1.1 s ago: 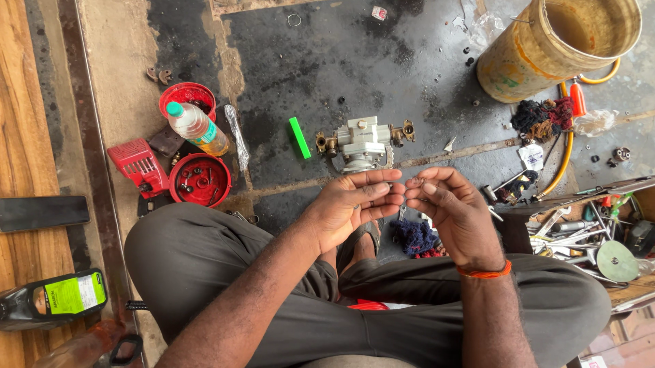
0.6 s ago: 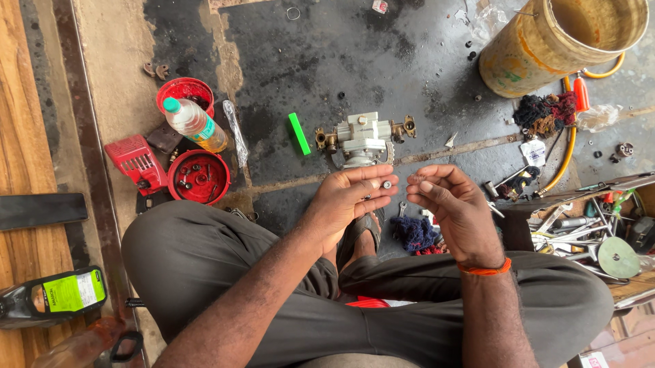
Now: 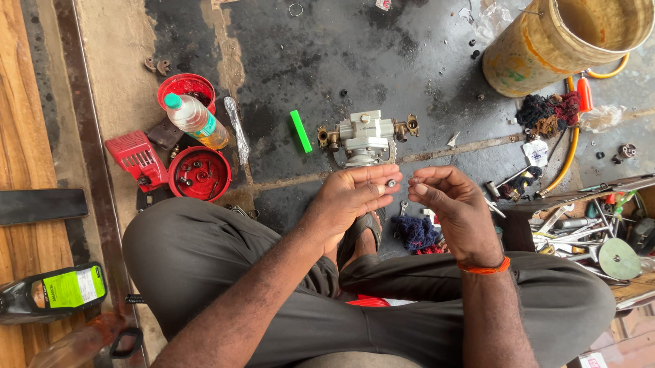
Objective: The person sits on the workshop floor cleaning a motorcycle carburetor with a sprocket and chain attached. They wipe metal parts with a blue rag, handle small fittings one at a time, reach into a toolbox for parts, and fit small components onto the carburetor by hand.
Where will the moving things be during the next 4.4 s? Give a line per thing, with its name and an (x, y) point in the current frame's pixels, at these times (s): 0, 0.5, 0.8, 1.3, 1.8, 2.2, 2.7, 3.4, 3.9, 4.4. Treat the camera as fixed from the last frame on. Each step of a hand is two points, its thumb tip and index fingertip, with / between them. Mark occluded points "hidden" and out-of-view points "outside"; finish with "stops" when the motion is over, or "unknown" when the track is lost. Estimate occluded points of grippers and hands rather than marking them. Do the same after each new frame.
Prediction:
small metal fittings: (391, 183) hidden hidden hidden hidden hidden hidden (367, 196) (370, 194) (369, 189)
left hand: (383, 183)/(395, 169) (388, 185)/(392, 181) (386, 186)/(389, 181) (383, 180)/(389, 180) (375, 173)/(381, 173) (380, 175)/(385, 173) (383, 178)/(389, 177) (382, 173)/(391, 175) (379, 171)/(391, 176) (363, 165)/(382, 165)
right hand: (424, 188)/(420, 176) (401, 195)/(398, 179) (401, 193)/(399, 180) (420, 187)/(412, 181) (429, 181)/(423, 176) (428, 181)/(422, 176) (408, 191)/(405, 176) (432, 182)/(425, 174) (420, 185)/(414, 175) (393, 203)/(390, 188)

